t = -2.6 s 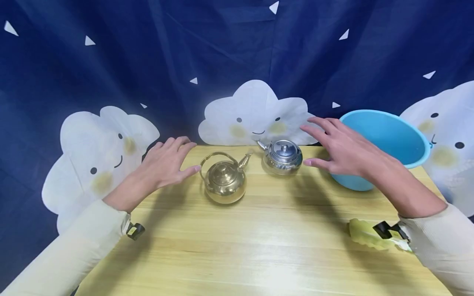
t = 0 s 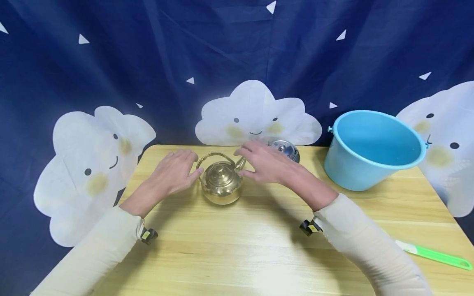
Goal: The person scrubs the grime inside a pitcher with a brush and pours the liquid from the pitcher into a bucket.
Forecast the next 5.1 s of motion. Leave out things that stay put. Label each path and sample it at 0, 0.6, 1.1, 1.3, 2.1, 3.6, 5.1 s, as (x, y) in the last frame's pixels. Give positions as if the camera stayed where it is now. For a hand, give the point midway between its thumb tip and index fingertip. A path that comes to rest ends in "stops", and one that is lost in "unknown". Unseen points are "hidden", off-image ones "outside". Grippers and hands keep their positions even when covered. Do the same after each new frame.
gold teapot: (221, 183) (221, 183) (221, 183) (221, 183) (221, 183) (228, 194) (243, 208)
gold teapot lid: (220, 175) (220, 175) (220, 175) (220, 175) (218, 175) (226, 185) (242, 198)
left hand: (196, 165) (197, 168) (197, 169) (197, 170) (196, 170) (203, 179) (217, 191)
right hand: (235, 164) (225, 169) (218, 171) (217, 172) (217, 171) (226, 181) (240, 194)

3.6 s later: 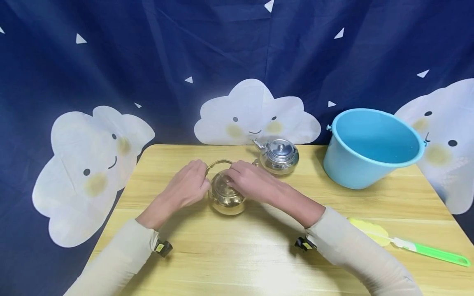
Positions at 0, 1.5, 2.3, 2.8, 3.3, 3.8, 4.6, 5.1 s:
gold teapot: (227, 193) (242, 207) (243, 209) (244, 210) stops
gold teapot lid: (225, 184) (241, 197) (242, 199) (243, 199) (246, 198) (253, 195) (274, 186) (286, 184)
left hand: (202, 179) (216, 190) stops
right hand: (225, 181) (240, 193) (242, 194) (243, 193) (246, 194) (252, 191) (274, 183) (287, 180)

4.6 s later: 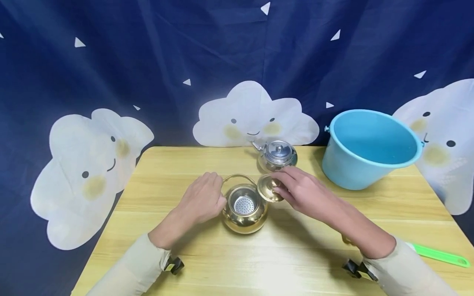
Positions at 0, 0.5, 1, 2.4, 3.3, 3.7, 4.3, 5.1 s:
gold teapot lid: (271, 187) (283, 185) (292, 184) (308, 182) stops
right hand: (271, 184) (285, 181) (295, 181) (311, 178) stops

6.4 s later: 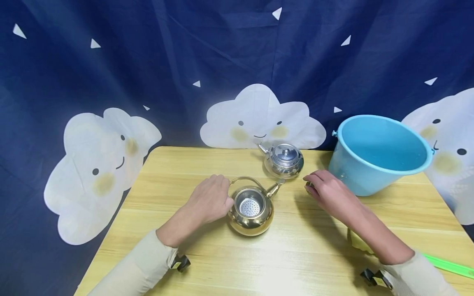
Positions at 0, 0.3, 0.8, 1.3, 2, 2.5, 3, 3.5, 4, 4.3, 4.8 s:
right hand: (306, 184) (300, 185) (288, 185) (272, 196) (257, 208) (251, 217) stops

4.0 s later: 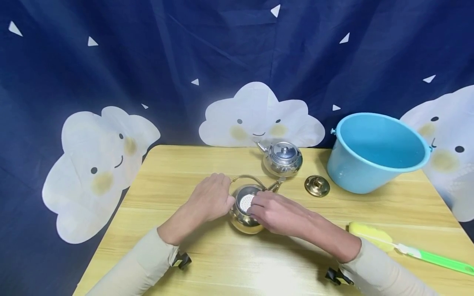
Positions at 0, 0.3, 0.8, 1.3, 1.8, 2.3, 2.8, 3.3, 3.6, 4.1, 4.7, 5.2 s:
metal tea strainer: (248, 201) (249, 200) (248, 199) (249, 198) (251, 194) (254, 194) (257, 194) (262, 193) (267, 191) (273, 190) (285, 189) (294, 190)
right hand: (250, 217) (251, 216) (250, 214) (250, 214) (254, 210) (256, 210) (259, 211) (265, 211) (269, 208) (274, 206) (285, 205) (296, 204)

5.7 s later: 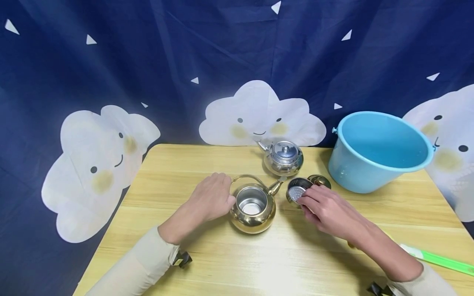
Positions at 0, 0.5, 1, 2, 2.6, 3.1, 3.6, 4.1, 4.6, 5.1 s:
right hand: (302, 207) (306, 208) (307, 208) (308, 208) (308, 208) (307, 208) (306, 207) (313, 207) (328, 209) (348, 216)

